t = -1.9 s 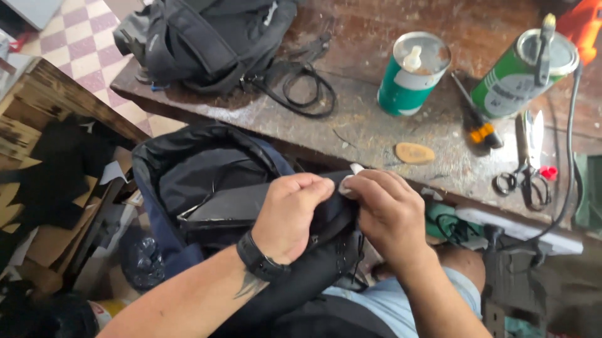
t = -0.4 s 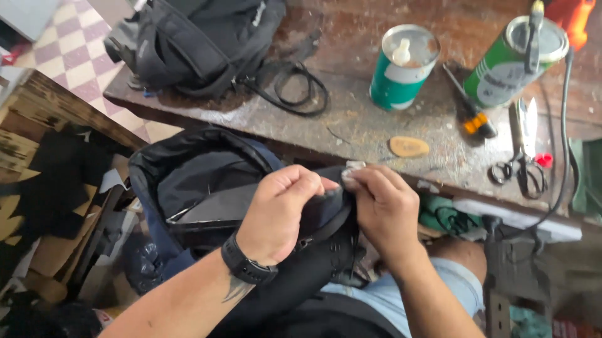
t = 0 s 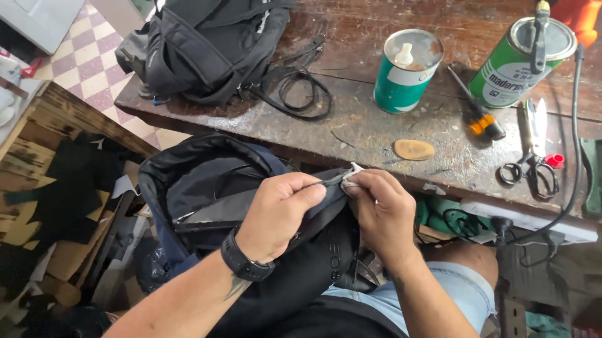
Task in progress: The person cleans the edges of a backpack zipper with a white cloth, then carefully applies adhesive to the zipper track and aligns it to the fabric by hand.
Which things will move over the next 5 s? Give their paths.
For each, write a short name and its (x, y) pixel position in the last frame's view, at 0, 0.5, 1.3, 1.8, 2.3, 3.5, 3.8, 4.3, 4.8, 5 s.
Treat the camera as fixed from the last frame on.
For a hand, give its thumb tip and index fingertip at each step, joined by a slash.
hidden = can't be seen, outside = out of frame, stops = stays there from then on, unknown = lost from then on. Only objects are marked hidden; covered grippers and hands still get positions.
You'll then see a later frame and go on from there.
navy and black backpack: (237, 221) (238, 226) (239, 228) (239, 229) (232, 223) (235, 244) (235, 249) (221, 247) (248, 246) (245, 252)
white cloth: (352, 177) (346, 176) (349, 178) (343, 180) (333, 185) (366, 202) (368, 185) (355, 216) (376, 200) (399, 198)
left hand: (321, 186)/(328, 189) (319, 190)/(332, 190) (321, 192)/(333, 189) (317, 191)/(330, 188) (304, 185)/(316, 181) (309, 180)/(307, 194) (337, 192)/(332, 198) (337, 193)/(320, 188) (364, 193)/(364, 201) (376, 194)/(376, 196)
right hand: (349, 181)/(350, 179) (348, 185)/(333, 190) (356, 186)/(335, 195) (344, 191)/(326, 195) (344, 178)/(334, 182) (372, 169)/(364, 174) (355, 203)/(350, 202) (367, 211)/(360, 208) (390, 221)/(360, 214) (374, 224)/(353, 211)

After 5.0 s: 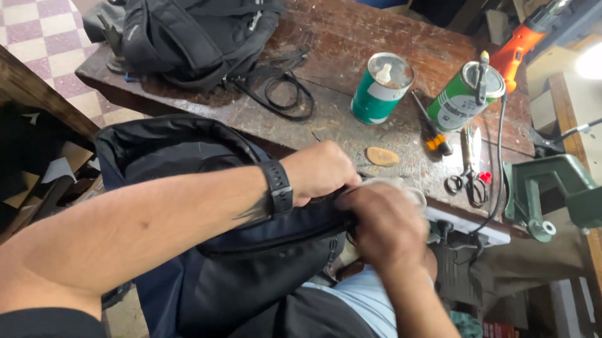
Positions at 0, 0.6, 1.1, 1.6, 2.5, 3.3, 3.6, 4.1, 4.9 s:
navy and black backpack: (226, 239) (229, 248) (229, 255) (234, 254) (236, 249) (237, 252) (238, 250) (242, 250) (233, 225)
white cloth: (390, 186) (372, 187) (375, 179) (373, 189) (363, 176) (365, 180) (371, 166) (372, 179) (357, 195)
left hand: (355, 191)/(355, 193) (361, 187)/(354, 180) (343, 195)/(348, 191) (354, 192)/(353, 186) (351, 183)/(346, 179) (351, 179)/(344, 177) (352, 186)/(344, 178) (356, 185)/(342, 182) (297, 185)/(298, 193)
right hand: (367, 207)/(349, 197) (351, 202)/(331, 201) (355, 214)/(341, 201) (353, 210)/(336, 202) (360, 187)/(362, 182) (358, 201)/(341, 197) (356, 200)/(343, 195) (340, 202)/(329, 197) (352, 182)/(358, 177)

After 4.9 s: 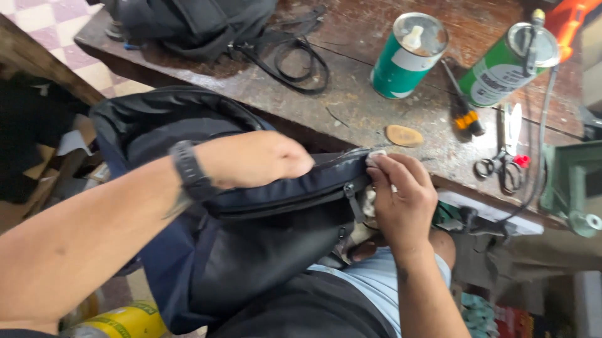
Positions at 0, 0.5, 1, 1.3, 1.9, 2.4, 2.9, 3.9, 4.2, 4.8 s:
navy and black backpack: (235, 208) (212, 226) (207, 236) (218, 237) (219, 240) (222, 240) (218, 240) (216, 235) (219, 231) (221, 247)
white cloth: (373, 178) (362, 172) (371, 177) (359, 167) (346, 168) (344, 173) (338, 170) (348, 168) (341, 174) (304, 188)
left hand: (306, 167)/(307, 174) (263, 191)/(269, 187) (284, 189)/(274, 201) (293, 187)/(304, 193) (297, 181)/(314, 171) (298, 182)/(314, 159) (299, 176)/(311, 152) (293, 174)/(305, 157) (258, 187)/(261, 164) (283, 174)/(285, 188)
right hand: (368, 164)/(375, 158) (358, 160)/(364, 155) (330, 181)/(309, 179) (329, 199)/(297, 200) (314, 189)/(301, 187) (320, 192)/(303, 190) (316, 198)/(295, 191) (350, 169)/(352, 164) (346, 170)/(349, 165) (303, 187)/(308, 184)

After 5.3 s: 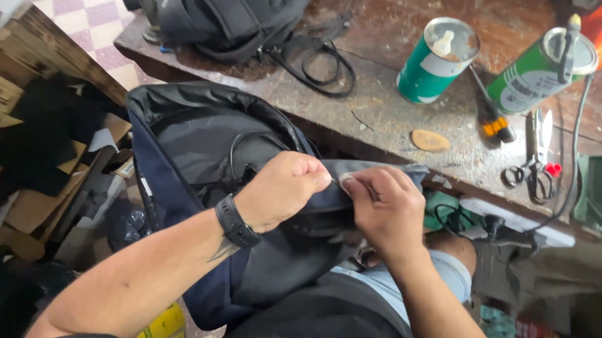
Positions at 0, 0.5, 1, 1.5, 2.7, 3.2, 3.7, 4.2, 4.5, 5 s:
navy and black backpack: (259, 242) (268, 245) (274, 243) (270, 240) (253, 246) (249, 242) (263, 242) stops
white cloth: (346, 180) (346, 193) (369, 183) (373, 171) (355, 185) (351, 175) (343, 175) (348, 180) (359, 175) (332, 187)
left hand: (327, 177)/(329, 192) (331, 176)/(332, 188) (331, 178)/(334, 191) (327, 173)/(333, 184) (309, 203)/(311, 169) (300, 165)/(302, 180) (321, 168)/(331, 176) (327, 166)/(341, 162) (326, 168)/(344, 159) (318, 170)/(330, 154)
right hand: (342, 181)/(349, 184) (341, 194)/(338, 193) (351, 197)/(336, 194) (356, 186)/(346, 184) (345, 189)/(345, 186) (351, 178)/(354, 174) (344, 183)/(330, 186) (350, 184)/(337, 184) (343, 185)/(328, 182) (352, 191)/(342, 184)

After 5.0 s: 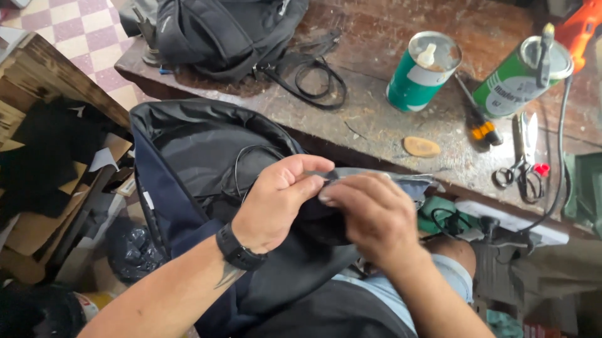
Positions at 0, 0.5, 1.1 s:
navy and black backpack: (268, 255) (238, 193) (240, 171)
white cloth: (329, 195) (463, 159) (440, 48)
left hand: (315, 180)/(327, 165) (307, 171)/(320, 162) (302, 181)/(310, 172)
right hand: (348, 198)/(338, 192) (486, 128)/(488, 131) (406, 69)/(434, 47)

